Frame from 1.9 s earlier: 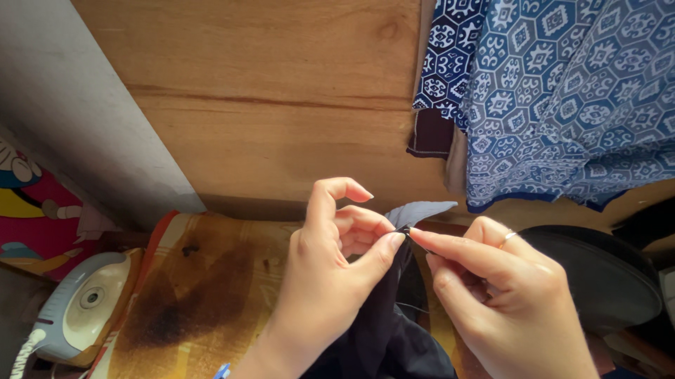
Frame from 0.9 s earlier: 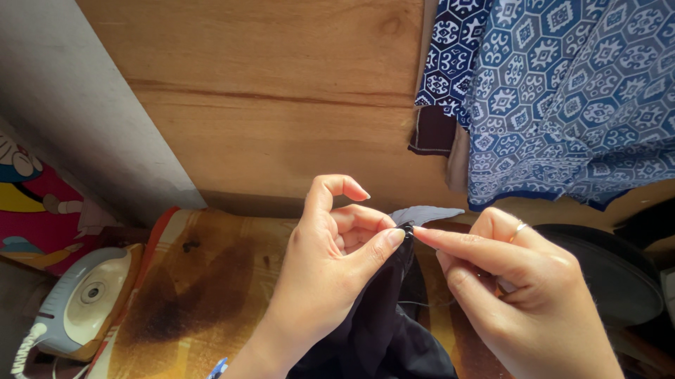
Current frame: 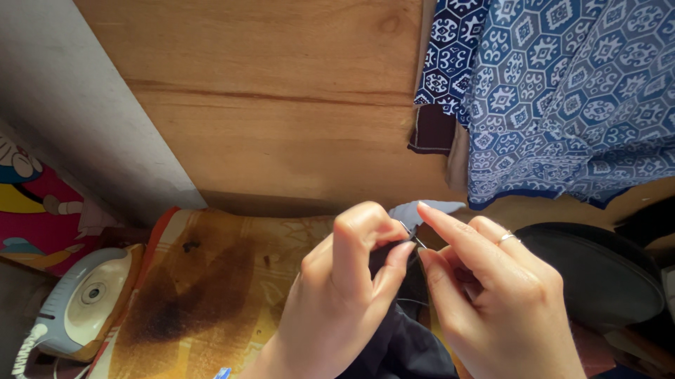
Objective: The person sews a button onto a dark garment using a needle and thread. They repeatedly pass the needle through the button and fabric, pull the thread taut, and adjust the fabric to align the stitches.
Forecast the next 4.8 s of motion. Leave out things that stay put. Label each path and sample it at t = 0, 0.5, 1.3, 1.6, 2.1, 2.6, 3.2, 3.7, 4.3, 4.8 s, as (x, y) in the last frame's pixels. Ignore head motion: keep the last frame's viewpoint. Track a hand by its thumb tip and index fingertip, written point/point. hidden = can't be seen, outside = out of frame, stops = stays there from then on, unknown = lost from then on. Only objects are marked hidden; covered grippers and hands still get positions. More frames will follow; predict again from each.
dark garment: (399, 339) (391, 333) (373, 324) (388, 340) (395, 338) (411, 337) (414, 337) (421, 323) stops
sewing needle with thread: (418, 241) (415, 241) (474, 229) (473, 161) (615, 134) (561, 136) (466, 231) (453, 283) (422, 326) (422, 326)
left hand: (407, 244)/(380, 221) (404, 262)/(385, 248) (375, 254)/(361, 255) (373, 287)/(361, 294) (368, 297)/(369, 310) (365, 297)/(360, 338) (386, 341)/(365, 346) (393, 318)/(390, 327) (389, 319)/(398, 335) (390, 315)/(395, 336)
right hand: (430, 258)/(427, 208) (420, 262)/(431, 229) (483, 210)/(476, 209) (487, 204)/(475, 154) (657, 77)/(589, 74) (585, 141)/(544, 112) (479, 223)/(476, 230) (478, 282)/(467, 275) (449, 324)/(437, 306) (456, 326)/(433, 307)

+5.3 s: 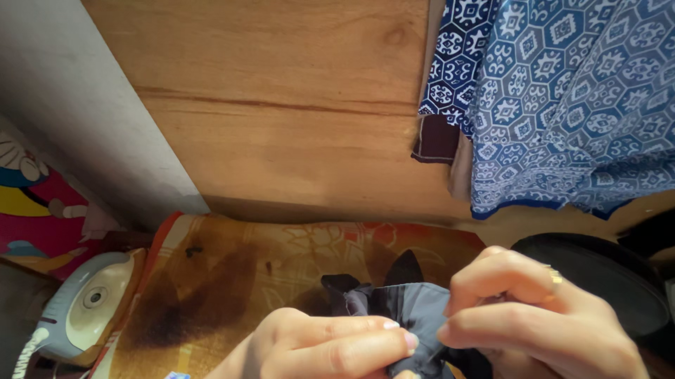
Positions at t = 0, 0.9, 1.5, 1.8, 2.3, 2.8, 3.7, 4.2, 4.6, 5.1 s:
dark garment: (422, 332) (377, 319) (381, 318) (391, 325) (395, 327) (396, 328) (407, 334) (404, 332) (391, 325) (399, 335)
sewing needle with thread: (436, 351) (403, 188) (422, 210) (417, 225) (414, 223) (416, 224) (415, 222) (410, 218) (440, 216) (454, 262)
small black button: hidden hidden hidden (405, 220) (409, 225) (410, 228) hidden hidden (408, 239) (428, 262)
left hand: (377, 354)/(389, 354) (389, 201)/(378, 220) (385, 214)/(401, 220) (387, 210)/(405, 217) (394, 216)/(410, 222) (395, 217)/(408, 224) (404, 227)/(397, 225) (397, 225)/(390, 227) (394, 230)/(406, 236) (411, 252)/(424, 254)
right hand: (466, 354)/(451, 330) (422, 202)/(423, 197) (431, 210)/(434, 209) (433, 241)/(434, 229) (431, 238)/(431, 221) (430, 238)/(431, 221) (431, 227)/(428, 219) (425, 223)/(421, 217) (462, 242)/(457, 224) (506, 253)/(485, 245)

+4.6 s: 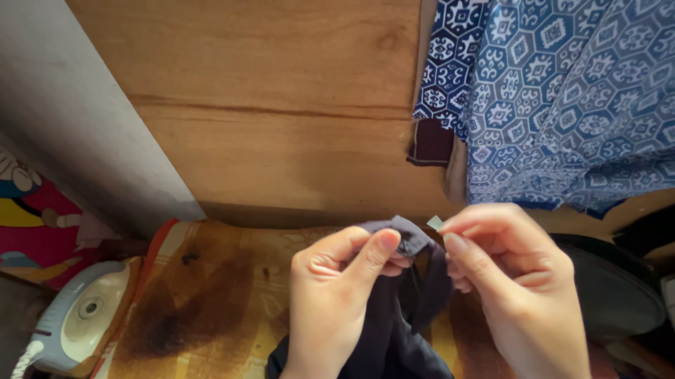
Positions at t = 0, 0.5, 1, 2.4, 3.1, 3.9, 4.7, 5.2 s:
dark garment: (388, 332) (395, 341) (398, 334) (399, 317) (400, 330) (397, 333) (398, 301) (405, 284)
sewing needle with thread: (436, 223) (448, 268) (434, 257) (470, 230) (447, 242) (449, 244) hidden hidden
small black button: (404, 245) (423, 268) (428, 269) (429, 265) (432, 270) (429, 266) hidden hidden
left hand: (390, 237)/(402, 243) (406, 258)/(419, 261) (414, 259)/(425, 260) (427, 274)/(399, 236) (414, 260)/(426, 254) (410, 261)/(416, 251) (418, 360)/(409, 346) (395, 342)/(380, 330)
right hand: (458, 249)/(453, 231) (498, 258)/(478, 251) (456, 252)/(465, 250) (470, 250)/(450, 242) (456, 253)/(440, 249) (458, 257)/(440, 251) (538, 372)/(499, 342) (529, 363)/(503, 343)

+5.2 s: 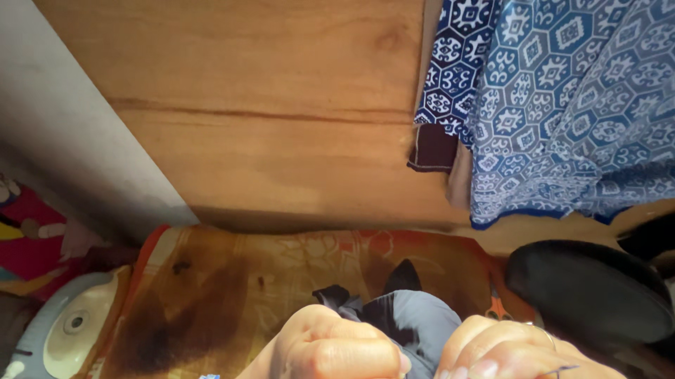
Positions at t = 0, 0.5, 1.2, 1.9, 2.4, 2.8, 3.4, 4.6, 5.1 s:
dark garment: (411, 326) (403, 306) (423, 337) (430, 356) (424, 324) (407, 323) (417, 317) (397, 325) (408, 308)
sewing needle with thread: hidden hidden (500, 257) (472, 305) hidden hidden hidden (459, 220) (461, 213)
small black button: hidden hidden (441, 309) (450, 330) hidden hidden hidden hidden hidden
left hand: outside (399, 373)/(380, 367) (428, 299)/(423, 289) (431, 322)/(427, 298) outside/(412, 374) (387, 369)/(391, 368) (397, 361)/(402, 361) (438, 225)/(446, 222) (442, 217)/(451, 216)
right hand: outside (504, 362)/(478, 356) (479, 291)/(461, 291) (474, 318)/(479, 302) outside/(480, 367) outside/(473, 367) outside/(461, 355) (488, 218)/(477, 217) (496, 205)/(472, 207)

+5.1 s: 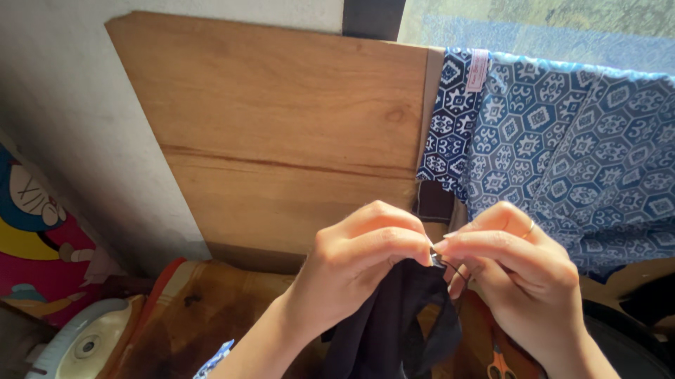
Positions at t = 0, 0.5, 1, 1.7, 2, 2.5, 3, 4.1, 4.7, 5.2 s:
dark garment: (390, 321) (391, 315) (411, 299) (410, 303) (405, 303) (392, 307) (377, 320) (391, 322) (401, 328) (391, 334)
sewing needle with thread: (438, 254) (439, 234) (456, 210) (464, 204) (460, 194) (458, 214) (455, 244) (475, 249) (491, 240) (481, 261)
small black button: hidden hidden hidden hidden hidden (453, 220) (449, 255) (462, 254) (470, 238) (467, 246)
left hand: (419, 252)/(423, 250) (420, 234)/(421, 228) (435, 206)/(439, 199) (446, 199)/(451, 194) (444, 196)/(453, 187) (434, 213)/(429, 195) (437, 244)/(424, 211) (440, 249)/(434, 221) (457, 250)/(454, 234) (441, 265)/(448, 260)
right hand: (466, 249)/(445, 248) (471, 233)/(449, 233) (482, 205)/(469, 205) (487, 195)/(471, 195) (484, 197)/(471, 191) (475, 235)/(466, 219) (469, 260)/(462, 249) (483, 264)/(472, 250) (497, 253)/(487, 240) (502, 266)/(494, 255)

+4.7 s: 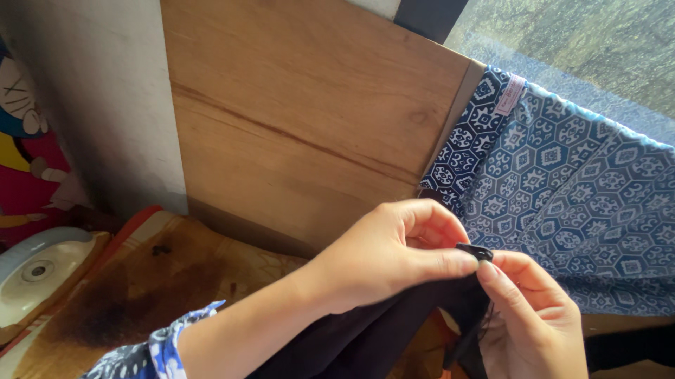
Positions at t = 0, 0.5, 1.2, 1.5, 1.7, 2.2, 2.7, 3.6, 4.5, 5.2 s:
dark garment: (385, 326) (388, 331) (384, 335) (376, 333) (362, 335) (366, 332) (364, 335) (361, 335) (372, 335) (373, 341)
sewing needle with thread: (489, 261) (482, 279) (477, 299) (482, 281) (474, 272) (475, 277) (479, 274) (480, 272) (451, 250) (442, 262)
small black button: (481, 255) (478, 263) (473, 274) (471, 280) (467, 276) (465, 277) (470, 277) (471, 281) (449, 260) (426, 267)
left hand: (467, 264)/(464, 247) (452, 275)/(463, 271) (452, 292)/(456, 286) (456, 275)/(466, 267) (450, 268)/(453, 264) (450, 266)/(460, 264) (455, 269)/(466, 266) (458, 269)/(467, 267) (437, 250)/(446, 244) (419, 259)/(424, 253)
right hand: (492, 275)/(485, 261) (501, 289)/(497, 277) (501, 289)/(498, 281) (477, 282)/(473, 266) (476, 282)/(470, 273) (477, 294)/(473, 273) (484, 296)/(478, 278) (482, 296)/(489, 266) (452, 275)/(452, 259) (451, 282)/(449, 248)

